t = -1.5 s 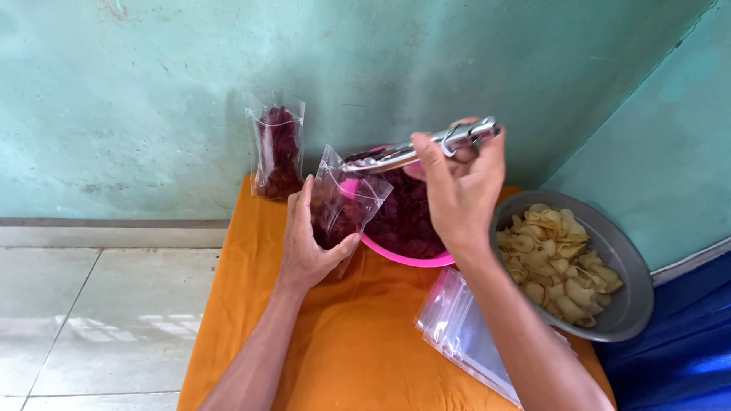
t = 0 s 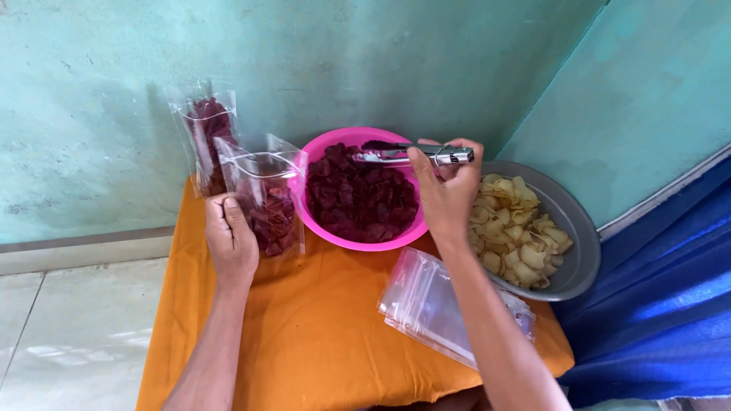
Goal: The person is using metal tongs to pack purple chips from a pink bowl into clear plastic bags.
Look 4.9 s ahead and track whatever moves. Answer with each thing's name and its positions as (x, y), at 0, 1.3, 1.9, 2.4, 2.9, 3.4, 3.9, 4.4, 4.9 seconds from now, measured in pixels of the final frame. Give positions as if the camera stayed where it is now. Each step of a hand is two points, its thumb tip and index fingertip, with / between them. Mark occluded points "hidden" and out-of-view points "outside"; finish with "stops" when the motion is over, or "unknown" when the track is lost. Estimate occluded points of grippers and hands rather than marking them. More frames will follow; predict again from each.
metal tongs: (413, 154) (397, 153) (434, 144) (409, 151) (373, 167) (393, 159) (376, 172) (373, 171) (369, 172)
clear plastic bag of purple chips: (265, 200) (278, 205) (276, 204) (294, 206) (301, 219) stops
left hand: (227, 202)/(243, 203) (243, 200)/(263, 217) (241, 200)/(261, 216) (253, 200)/(274, 200) (268, 211)/(289, 211) (269, 214)/(288, 199) (270, 211)/(283, 195) (269, 210)/(283, 194) (272, 208)/(279, 224)
right hand: (412, 148)/(449, 145) (383, 155)/(406, 141) (455, 129)/(477, 133) (454, 137)/(457, 134) (400, 146)/(409, 138) (427, 137)/(434, 131) (414, 139)/(420, 144) (408, 138)/(416, 143) (401, 140)/(411, 141)

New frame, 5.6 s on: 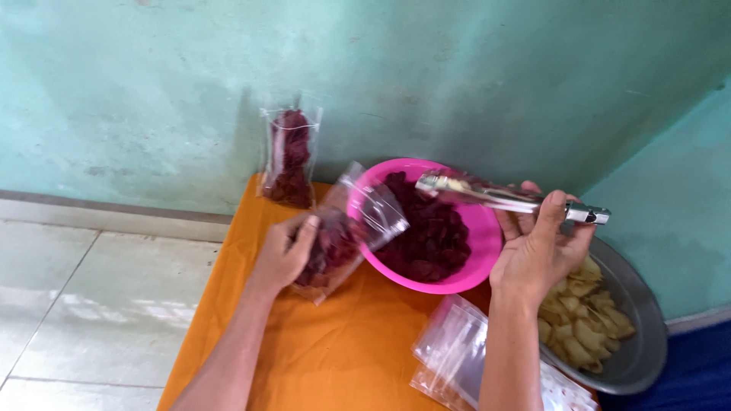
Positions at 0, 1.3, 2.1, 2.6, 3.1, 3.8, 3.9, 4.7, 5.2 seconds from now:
metal tongs: (512, 199) (511, 204) (505, 202) (470, 202) (467, 215) (461, 236) stops
clear plastic bag of purple chips: (345, 233) (361, 221) (354, 216) (324, 211) (327, 211) (329, 209) (327, 212) (340, 254) (327, 247)
left hand: (312, 224)/(322, 242) (361, 266)/(329, 190) (359, 262)/(326, 186) (346, 247)/(302, 183) (346, 247)/(304, 186) (349, 249)/(307, 188) (351, 250)/(307, 190) (309, 264)/(302, 222) (293, 268)/(305, 264)
right hand: (565, 193)/(575, 199) (559, 205)/(581, 199) (562, 208)/(575, 206) (470, 194)/(507, 200) (465, 207)/(505, 199) (482, 241)/(506, 223) (492, 217)/(511, 203) (363, 290)/(353, 281) (353, 299)/(349, 289)

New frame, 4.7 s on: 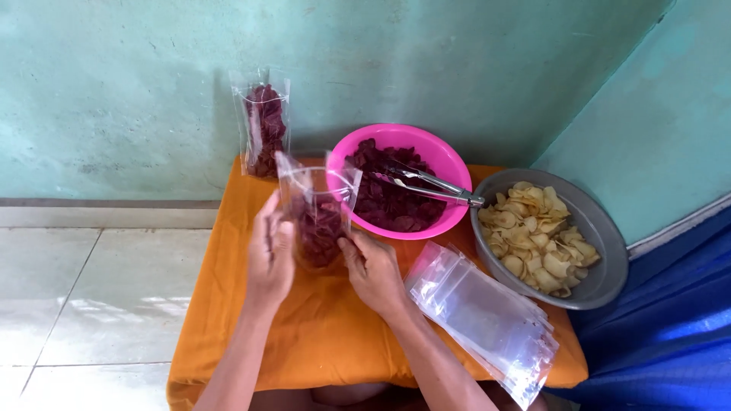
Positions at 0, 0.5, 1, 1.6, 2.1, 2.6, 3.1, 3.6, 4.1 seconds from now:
clear plastic bag of purple chips: (318, 211) (307, 208) (297, 215) (311, 184) (340, 194) (332, 202) (322, 220) (336, 229) (345, 225)
left hand: (290, 222)/(280, 187) (277, 230)/(288, 226) (286, 253)/(288, 246) (281, 250)/(281, 244) (306, 279)/(291, 232) (286, 259)/(292, 258) (236, 239)/(267, 237) (282, 219)/(292, 239) (293, 216)/(301, 230)
right hand: (343, 241)/(334, 235) (335, 251)/(331, 243) (337, 250)/(333, 252) (341, 225)/(374, 175) (355, 193)/(357, 186) (352, 204)/(371, 180) (354, 223)/(363, 223) (345, 250)/(357, 248) (364, 241)/(373, 241)

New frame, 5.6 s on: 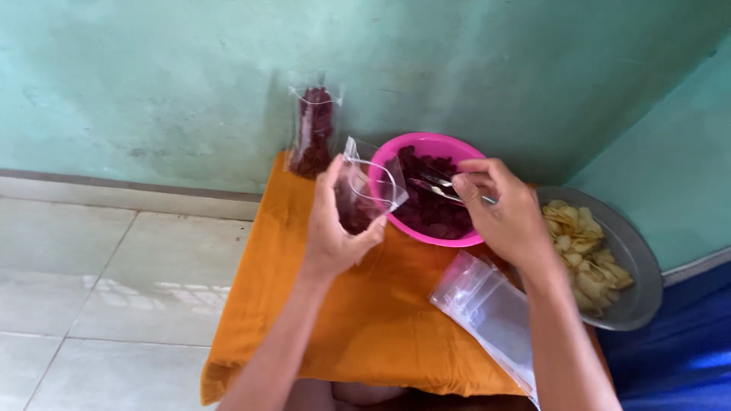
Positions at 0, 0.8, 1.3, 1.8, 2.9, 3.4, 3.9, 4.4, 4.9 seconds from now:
metal tongs: (452, 188) (461, 145) (499, 138) (491, 148) (499, 157) (482, 155) (455, 159) (486, 153) (480, 161)
clear plastic bag of purple chips: (363, 194) (345, 181) (355, 180) (358, 181) (358, 181) (375, 181) (377, 182) (366, 177) (359, 171)
left hand: (388, 224)/(343, 157) (361, 202)/(339, 142) (373, 208)/(340, 145) (376, 213)/(344, 146) (375, 212)/(342, 146) (384, 217)/(353, 146) (385, 216)/(359, 149) (378, 205)/(347, 144) (370, 203)/(337, 144)
right hand: (456, 182)/(459, 165) (440, 155)/(466, 134) (480, 138)/(502, 134) (474, 149)/(490, 145) (509, 151)/(516, 159) (494, 152)/(499, 149) (448, 159)/(462, 150) (492, 150)/(500, 142) (468, 157)/(487, 153)

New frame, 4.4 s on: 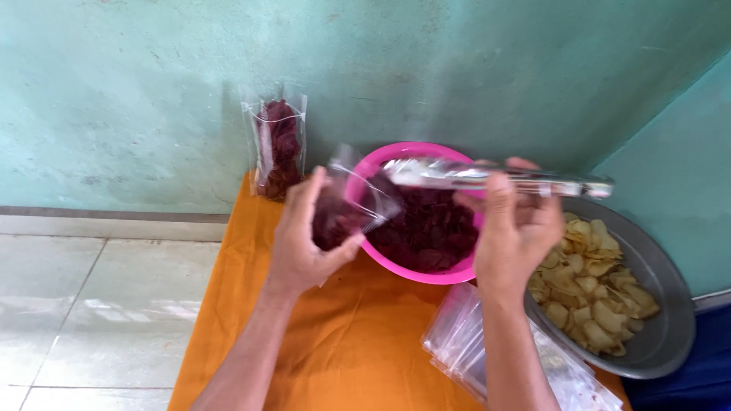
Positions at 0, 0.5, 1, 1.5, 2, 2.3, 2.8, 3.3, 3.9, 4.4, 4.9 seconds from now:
metal tongs: (496, 179) (487, 181) (487, 185) (475, 186) (544, 162) (489, 141) (434, 141) (490, 117) (489, 145) (470, 144) (482, 145)
clear plastic bag of purple chips: (352, 205) (344, 199) (346, 203) (350, 200) (355, 199) (358, 201) (356, 203) (351, 201) (338, 193) (347, 197) (346, 196)
left hand: (368, 238)/(326, 169) (359, 236)/(315, 168) (363, 242)/(318, 169) (366, 244)/(321, 169) (368, 245)/(323, 168) (372, 246)/(323, 170) (371, 248)/(326, 172) (367, 241)/(322, 168) (352, 235)/(306, 164) (358, 241)/(314, 166) (357, 237)/(316, 166)
right hand: (503, 174)/(513, 161) (474, 176)/(497, 167) (480, 177)/(493, 171) (465, 183)/(480, 176) (578, 151)/(575, 163) (489, 130)/(500, 123) (422, 139)/(440, 125) (497, 107)/(516, 94) (474, 146)/(496, 132) (455, 147)/(478, 134) (477, 133)/(501, 129)

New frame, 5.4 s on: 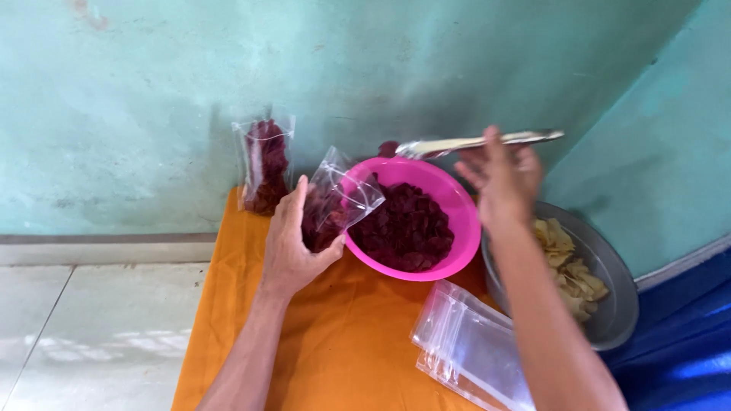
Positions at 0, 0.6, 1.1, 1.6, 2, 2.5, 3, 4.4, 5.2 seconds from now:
metal tongs: (480, 143) (407, 140) (389, 128) (424, 128) (426, 152) (426, 157) (422, 163) (409, 159) (405, 141)
clear plastic bag of purple chips: (336, 202) (337, 208) (329, 205) (328, 197) (297, 193) (312, 193) (320, 194) (331, 209) (337, 207)
left hand: (343, 241)/(304, 178) (346, 241)/(313, 180) (344, 224)/(314, 181) (343, 230)/(298, 174) (316, 214)/(264, 168) (327, 225)/(282, 170) (331, 227)/(291, 175) (344, 239)/(308, 181) (347, 239)/(307, 181)
right hand: (497, 129)/(502, 142) (388, 147)/(413, 138) (367, 139)/(396, 134) (418, 120)/(441, 120) (425, 147)/(443, 141) (423, 153)/(440, 146) (419, 158)/(434, 153) (391, 167)/(411, 145) (393, 137)/(417, 132)

